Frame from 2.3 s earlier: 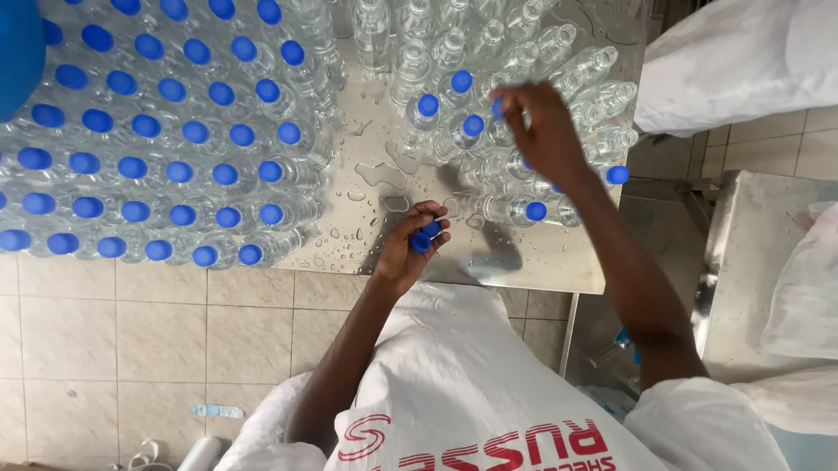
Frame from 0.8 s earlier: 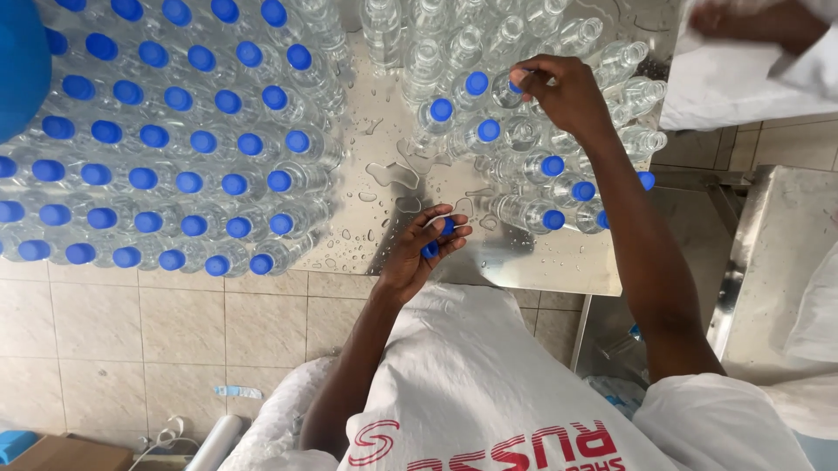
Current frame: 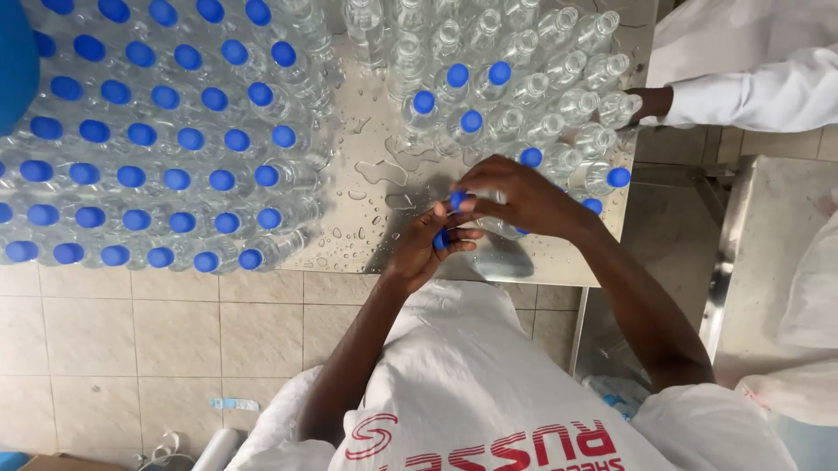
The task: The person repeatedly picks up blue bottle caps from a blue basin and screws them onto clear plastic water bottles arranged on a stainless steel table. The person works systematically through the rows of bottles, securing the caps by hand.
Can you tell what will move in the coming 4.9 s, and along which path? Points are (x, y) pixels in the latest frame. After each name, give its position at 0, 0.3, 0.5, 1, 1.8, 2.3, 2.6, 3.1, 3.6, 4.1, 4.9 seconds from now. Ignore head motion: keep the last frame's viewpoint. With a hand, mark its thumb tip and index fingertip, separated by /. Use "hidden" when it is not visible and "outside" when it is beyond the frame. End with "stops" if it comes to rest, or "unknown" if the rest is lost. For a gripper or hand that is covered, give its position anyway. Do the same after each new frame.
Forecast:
blue bottle cap: (457, 201) (515, 116) (516, 115) (513, 107) (506, 122) stops
blue bottle cap: (440, 241) (436, 238) (430, 235) (461, 224) (583, 159) (573, 163) (574, 163) (566, 161) stops
handful of blue caps: hidden hidden hidden hidden hidden hidden hidden hidden hidden outside (351, 170)
left hand: (440, 201)/(471, 203) (429, 203)/(454, 207) (428, 235)/(445, 211) (456, 227)/(456, 199) (479, 225)/(480, 198) (267, 226)/(260, 214) outside outside outside outside (343, 146)/(361, 135)
right hand: (466, 209)/(453, 191) (511, 127)/(510, 104) (508, 124)/(505, 107) (501, 117)/(508, 106) (567, 171)/(568, 140) (574, 159)/(561, 148) (572, 158)/(562, 147) (581, 157)/(583, 134) (591, 158)/(594, 132) (543, 169)/(541, 145) (364, 229)/(367, 189)

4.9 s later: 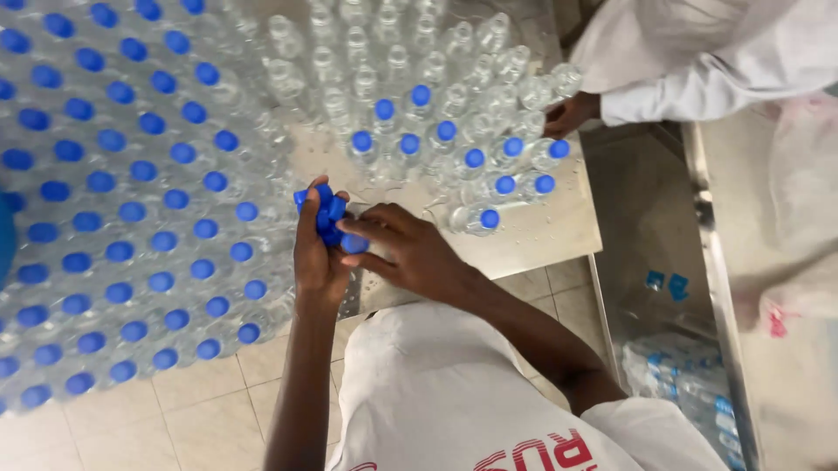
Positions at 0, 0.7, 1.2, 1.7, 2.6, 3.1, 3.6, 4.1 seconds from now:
handful of blue caps: (325, 213) (402, 247) (448, 238) (448, 247) (432, 248) (449, 254) (438, 247) (430, 244)
blue bottle cap: (354, 243) (539, 124) stops
blue bottle cap: hidden hidden hidden (461, 226) (487, 122) stops
blue bottle cap: hidden hidden hidden hidden hidden (449, 226) (514, 89) (511, 95)
left hand: (311, 194)/(324, 180) (397, 226)/(405, 217) (456, 225)/(468, 219) (455, 224)/(471, 230) (438, 230)/(452, 219) (458, 228)/(477, 234) (444, 223)/(466, 221) (432, 218)/(453, 221)
right hand: (348, 260)/(340, 224) (538, 116)/(531, 105) (537, 114)/(537, 100) (462, 241)/(461, 222) (485, 115)/(476, 115) (463, 240)/(440, 218) (512, 101)/(510, 80) (505, 89)/(502, 84)

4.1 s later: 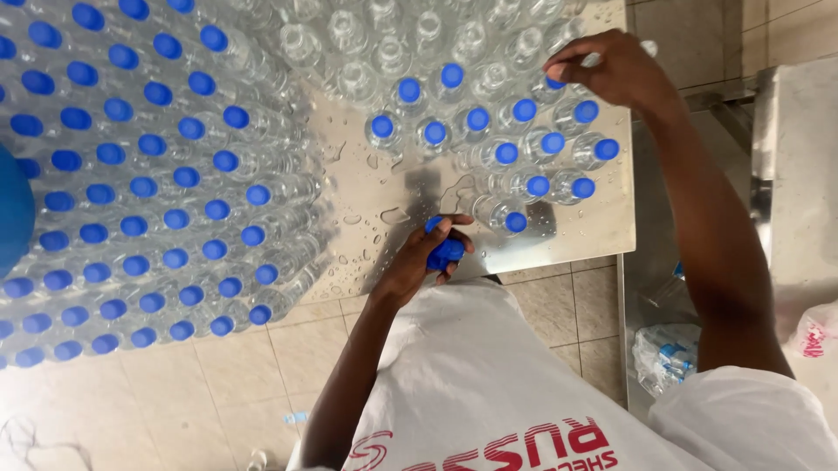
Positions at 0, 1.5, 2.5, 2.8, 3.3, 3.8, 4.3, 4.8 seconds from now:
handful of blue caps: (444, 249) (458, 239) (471, 233) (452, 226) (460, 213) (442, 218) (426, 222) (398, 246)
blue bottle cap: hidden hidden hidden hidden (477, 188) (485, 193) (497, 69) (495, 70)
left hand: (448, 222)/(471, 223) (467, 210)/(475, 222) (483, 223)/(498, 201) (454, 196)/(472, 196) (475, 195)/(479, 183) (492, 203)/(481, 185) (425, 195)/(437, 186) (393, 227)/(406, 213)
right hand: (549, 73)/(547, 65) (602, 66)/(596, 52) (622, 59)/(642, 33) (650, 40)/(641, 31) (640, 47)/(635, 37) (545, 166)/(546, 104) (493, 89)/(491, 59) (488, 70)/(487, 61)

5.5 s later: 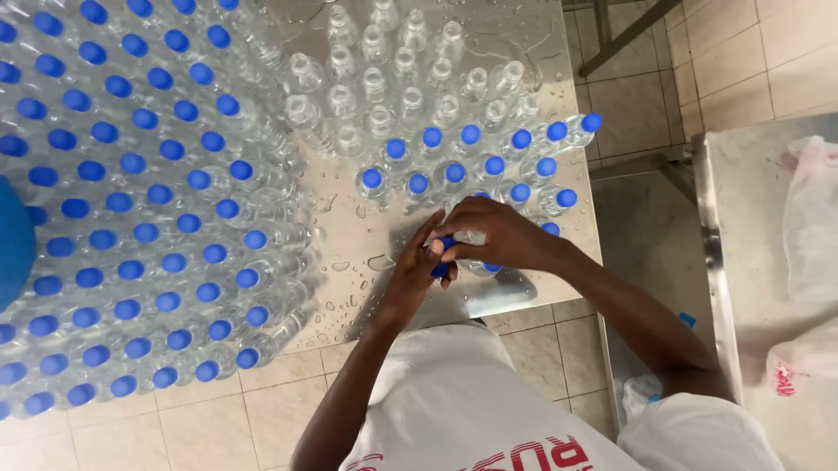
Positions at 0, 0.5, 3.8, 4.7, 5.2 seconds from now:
blue bottle cap: (445, 243) (532, 104) stops
blue bottle cap: hidden (415, 266) (496, 112) stops
handful of blue caps: hidden hidden hidden outside (231, 296)
left hand: (436, 242)/(442, 214) (425, 270)/(422, 231) outside outside (204, 267)/(228, 233)
right hand: (445, 264)/(437, 239) (532, 97)/(527, 92) (506, 176)/(510, 156) (430, 247)/(437, 220) (214, 380)/(198, 353)

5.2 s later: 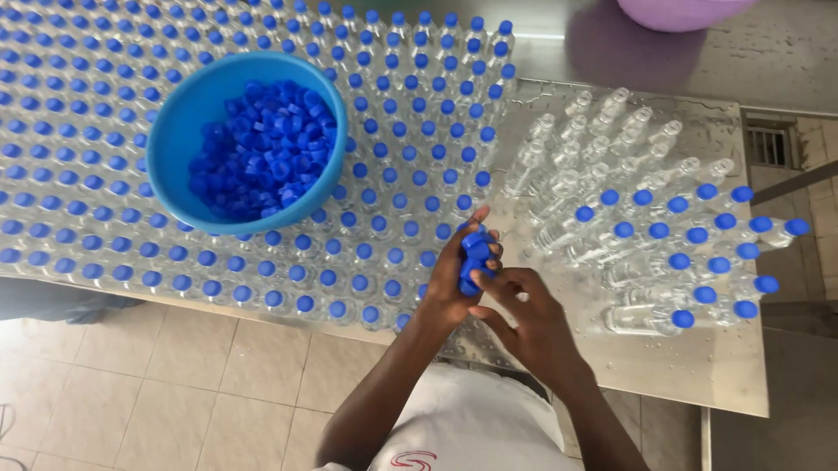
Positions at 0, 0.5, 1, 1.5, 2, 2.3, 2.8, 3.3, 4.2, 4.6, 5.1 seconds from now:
handful of blue caps: (474, 259) (563, 287) (602, 295) (599, 306) (601, 320) (606, 313) (628, 297) (644, 310) (586, 301) (609, 295) (638, 303)
blue bottle cap: hidden hidden hidden (747, 227) (734, 168) (722, 171) (726, 171) (763, 153) stops
blue bottle cap: hidden hidden hidden hidden hidden hidden hidden (688, 264) (698, 162) (692, 168) (738, 144)
left hand: (477, 225)/(487, 212) (565, 260)/(570, 256) (607, 274)/(610, 269) (601, 281)/(606, 277) (606, 294)/(609, 288) (613, 287)/(618, 282) (638, 264)/(647, 274) (650, 272)/(664, 305) (568, 264)/(596, 287) (599, 258)/(623, 281) (657, 288)/(665, 293)
right hand: (474, 308)/(476, 280) (582, 312)/(577, 299) (624, 314)/(615, 288) (727, 240)/(729, 218) (723, 177)/(725, 160) (717, 166)/(713, 161) (722, 166)/(718, 155) (661, 296)/(640, 280) (685, 167)/(681, 162) (687, 170)/(677, 166) (675, 296)/(640, 284)

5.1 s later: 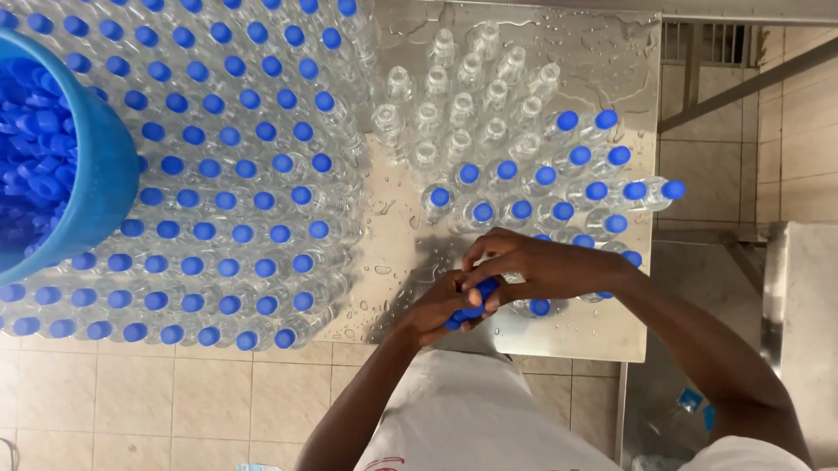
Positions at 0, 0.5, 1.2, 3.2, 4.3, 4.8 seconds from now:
handful of blue caps: (469, 306) (423, 297) (422, 288) (426, 292) (430, 295) (434, 288)
blue bottle cap: (486, 288) (535, 139) stops
left hand: (481, 295)/(505, 288) (410, 257)/(432, 275) (401, 256)/(423, 274) (431, 267)/(437, 260) (423, 259)/(446, 259) (439, 266)/(452, 255)
right hand: (489, 310)/(463, 292) (527, 158)/(526, 131) (525, 143)/(522, 138) (564, 97)/(562, 94) (500, 127)/(502, 108) (502, 124)/(500, 117)

